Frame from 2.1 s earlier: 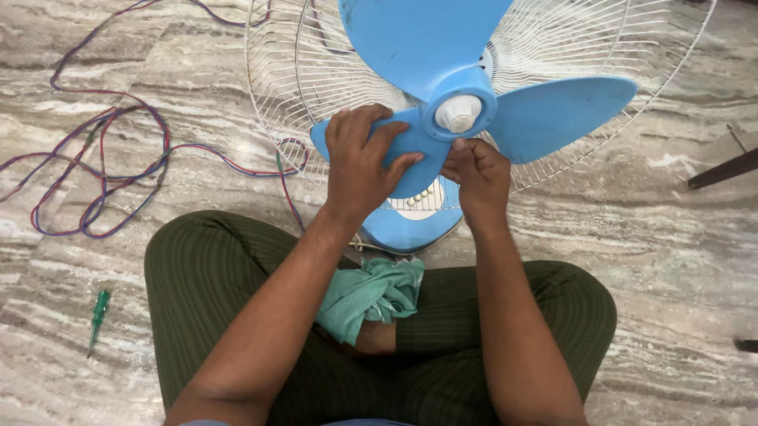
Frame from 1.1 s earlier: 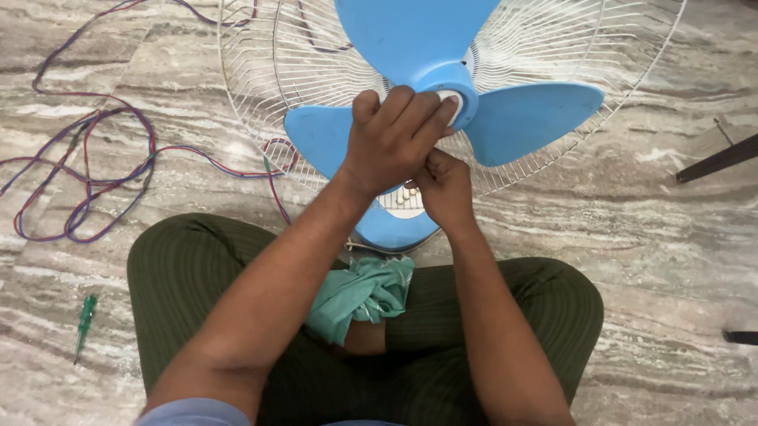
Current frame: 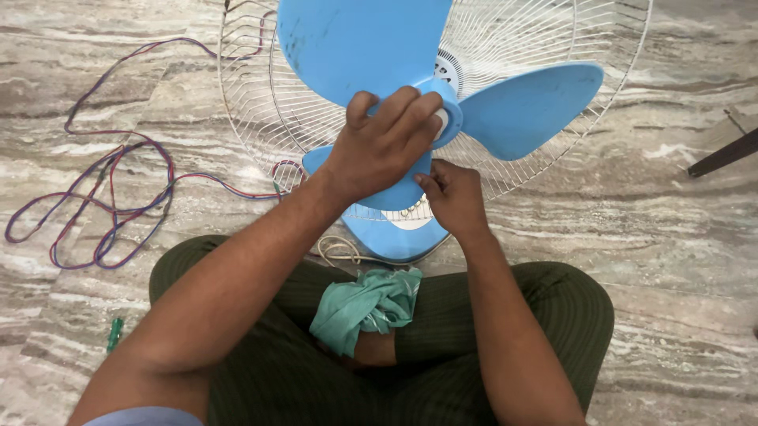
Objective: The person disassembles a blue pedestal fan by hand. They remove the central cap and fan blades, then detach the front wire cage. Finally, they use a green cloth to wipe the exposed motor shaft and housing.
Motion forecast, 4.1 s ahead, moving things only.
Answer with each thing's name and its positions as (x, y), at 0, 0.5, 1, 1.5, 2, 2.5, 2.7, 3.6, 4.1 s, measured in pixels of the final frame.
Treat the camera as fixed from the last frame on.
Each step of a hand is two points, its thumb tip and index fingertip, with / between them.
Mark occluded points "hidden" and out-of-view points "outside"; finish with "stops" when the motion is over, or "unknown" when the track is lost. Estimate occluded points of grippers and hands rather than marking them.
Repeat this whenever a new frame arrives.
white plastic fan cap: (437, 122) (431, 125) (432, 123) (427, 122) (425, 124) (416, 126) (409, 127) stops
blue three-blade fan propeller: (432, 115) (430, 117) (430, 117) (425, 114) (424, 116) (417, 118) (410, 119) stops
left hand: (421, 126)/(425, 120) (436, 144)/(421, 116) (423, 136)/(434, 122) (418, 129)/(426, 117) (423, 137)/(420, 119) (416, 154)/(404, 124) (409, 141)/(399, 123) (392, 140)/(411, 123) (396, 139)/(404, 125)
right hand: (416, 178)/(422, 180) (422, 176)/(425, 168) (422, 177)/(423, 167) (422, 174)/(423, 163) (424, 174)/(423, 163) (431, 173)/(430, 160) (431, 172)/(430, 160) (440, 166)/(438, 156) (439, 167)/(437, 156)

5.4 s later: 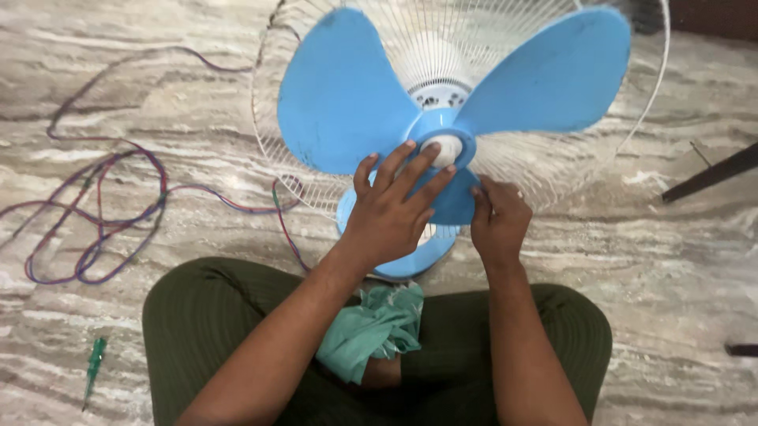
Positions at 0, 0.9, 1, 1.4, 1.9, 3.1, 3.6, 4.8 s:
white plastic fan cap: (444, 150) (436, 145) (433, 147) (432, 148) (430, 154) (431, 151) (431, 149) (426, 146)
blue three-blade fan propeller: (442, 141) (435, 136) (431, 138) (428, 139) (425, 144) (428, 142) stops
left hand: (429, 210)/(451, 170) (445, 175)/(428, 145) (441, 166)/(420, 138) (427, 158)/(425, 140) (415, 165)/(436, 147) (437, 178)/(434, 133) (420, 158)/(439, 135) (432, 161)/(428, 124)
right hand: (478, 186)/(478, 175) (475, 187)/(472, 173) (477, 189)/(471, 173) (475, 186)/(471, 172) (482, 183)/(477, 170) (490, 177)/(486, 162) (495, 178)/(487, 164) (481, 182)/(484, 164)

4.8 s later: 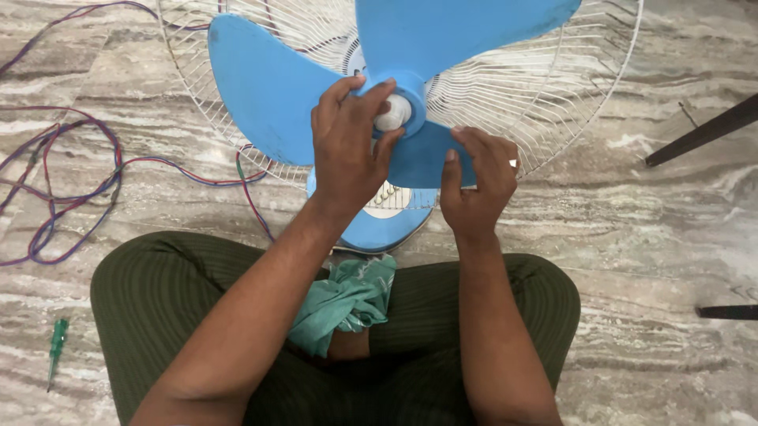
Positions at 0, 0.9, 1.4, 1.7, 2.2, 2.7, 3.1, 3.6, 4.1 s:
white plastic fan cap: (392, 112) (383, 112) (386, 113) (386, 116) (400, 116) (411, 115) (406, 120) stops
blue three-blade fan propeller: (393, 104) (387, 104) (388, 105) (391, 108) (403, 106) (414, 103) (409, 108) stops
left hand: (400, 130)/(392, 87) (398, 134)/(388, 116) (391, 151)/(390, 108) (415, 161)/(406, 130) (407, 166)/(397, 114) (377, 150)/(365, 120) (368, 153)/(372, 124) (361, 150)/(369, 130) (368, 153)/(373, 127)
right hand: (453, 151)/(455, 132) (448, 153)/(445, 139) (444, 157)/(444, 138) (428, 164)/(432, 146) (429, 156)/(437, 132) (405, 159)/(423, 114) (410, 161)/(422, 114) (402, 175)/(407, 136) (405, 166)/(422, 128)

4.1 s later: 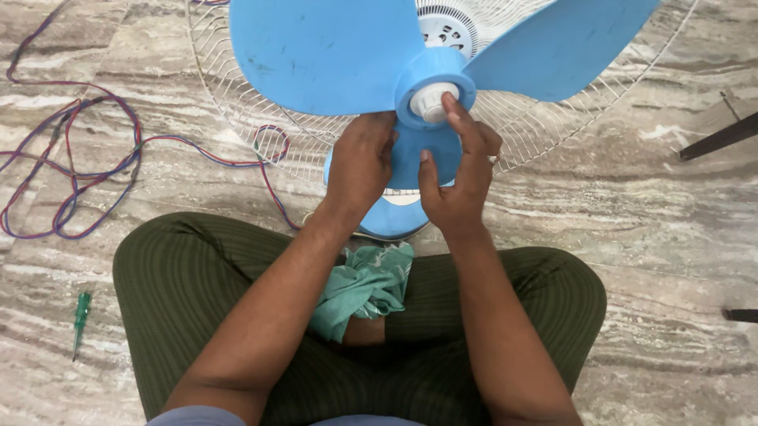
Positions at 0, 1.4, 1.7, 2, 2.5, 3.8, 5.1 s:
left hand: (390, 136)/(397, 109) (392, 138)/(396, 114) (408, 156)/(410, 119) (412, 178)/(414, 139) (275, 92)/(230, 30) (314, 151)/(294, 143) (370, 167)/(379, 108)
right hand: (429, 152)/(452, 113) (437, 144)/(454, 121) (428, 124)/(451, 92) (434, 117)/(457, 87) (437, 120)/(463, 93) (445, 122)/(458, 115) (443, 133)/(471, 87)

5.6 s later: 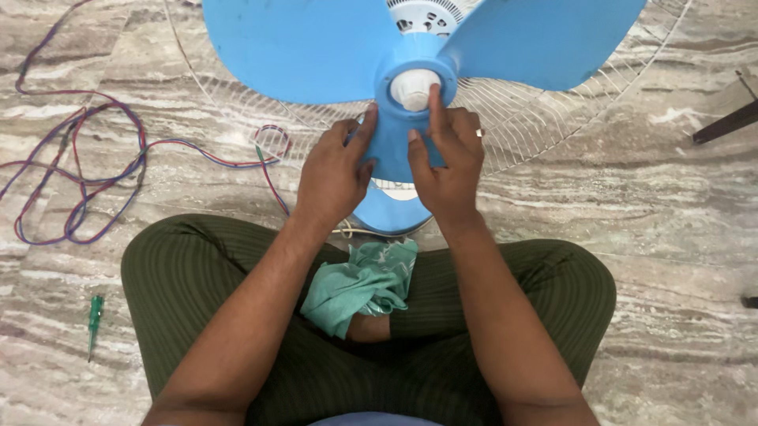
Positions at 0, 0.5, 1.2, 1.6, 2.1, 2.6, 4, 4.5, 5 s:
white plastic fan cap: (415, 90) (417, 86) (441, 90) (426, 90) (435, 93) (438, 89) (434, 88) (435, 89) (434, 95)
blue three-blade fan propeller: (416, 78) (418, 75) (441, 77) (428, 77) (434, 81) (438, 78) (434, 74) (435, 76) (434, 81)
left hand: (370, 165)/(374, 107) (374, 165)/(377, 105) (407, 184)/(401, 121) (408, 186)/(398, 120) (390, 83)/(411, 10) (411, 126)/(388, 84) (410, 122)/(385, 81) (411, 124)/(385, 84) (412, 129)/(386, 93)
right hand: (413, 135)/(432, 88) (421, 135)/(423, 115) (432, 101)/(456, 104) (413, 119)/(450, 86) (425, 112)/(441, 84) (431, 99)/(454, 118) (423, 109)/(444, 86) (422, 106)/(440, 82) (420, 108)/(447, 86)

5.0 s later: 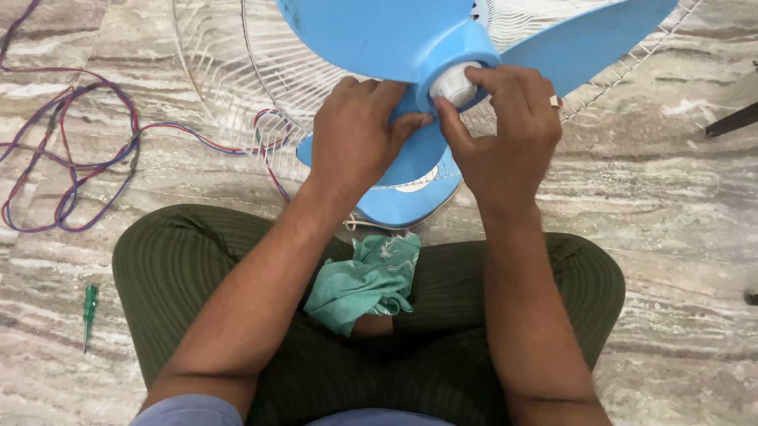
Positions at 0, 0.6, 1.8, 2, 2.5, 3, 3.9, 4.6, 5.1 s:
white plastic fan cap: (455, 85) (454, 85) (453, 89) (460, 95) (457, 104) (450, 93) (450, 93) (417, 170) (391, 228)
blue three-blade fan propeller: (456, 70) (454, 69) (452, 77) (458, 83) (456, 91) (447, 77) (455, 69) (438, 65) (453, 66)
left hand: (430, 120)/(405, 82) (428, 123)/(403, 81) (426, 151)/(411, 91) (428, 158)/(415, 96) (430, 173)/(410, 108) (421, 160)/(404, 97) (423, 158)/(404, 91) (400, 236)/(400, 237) (396, 237)/(397, 207)
right hand: (441, 98)/(472, 75) (439, 101)/(474, 90) (458, 82)/(481, 114) (449, 101)/(481, 108) (458, 130)/(471, 106) (436, 135)/(453, 149) (492, 116)/(489, 147) (461, 125)/(467, 147) (429, 153)/(444, 168)

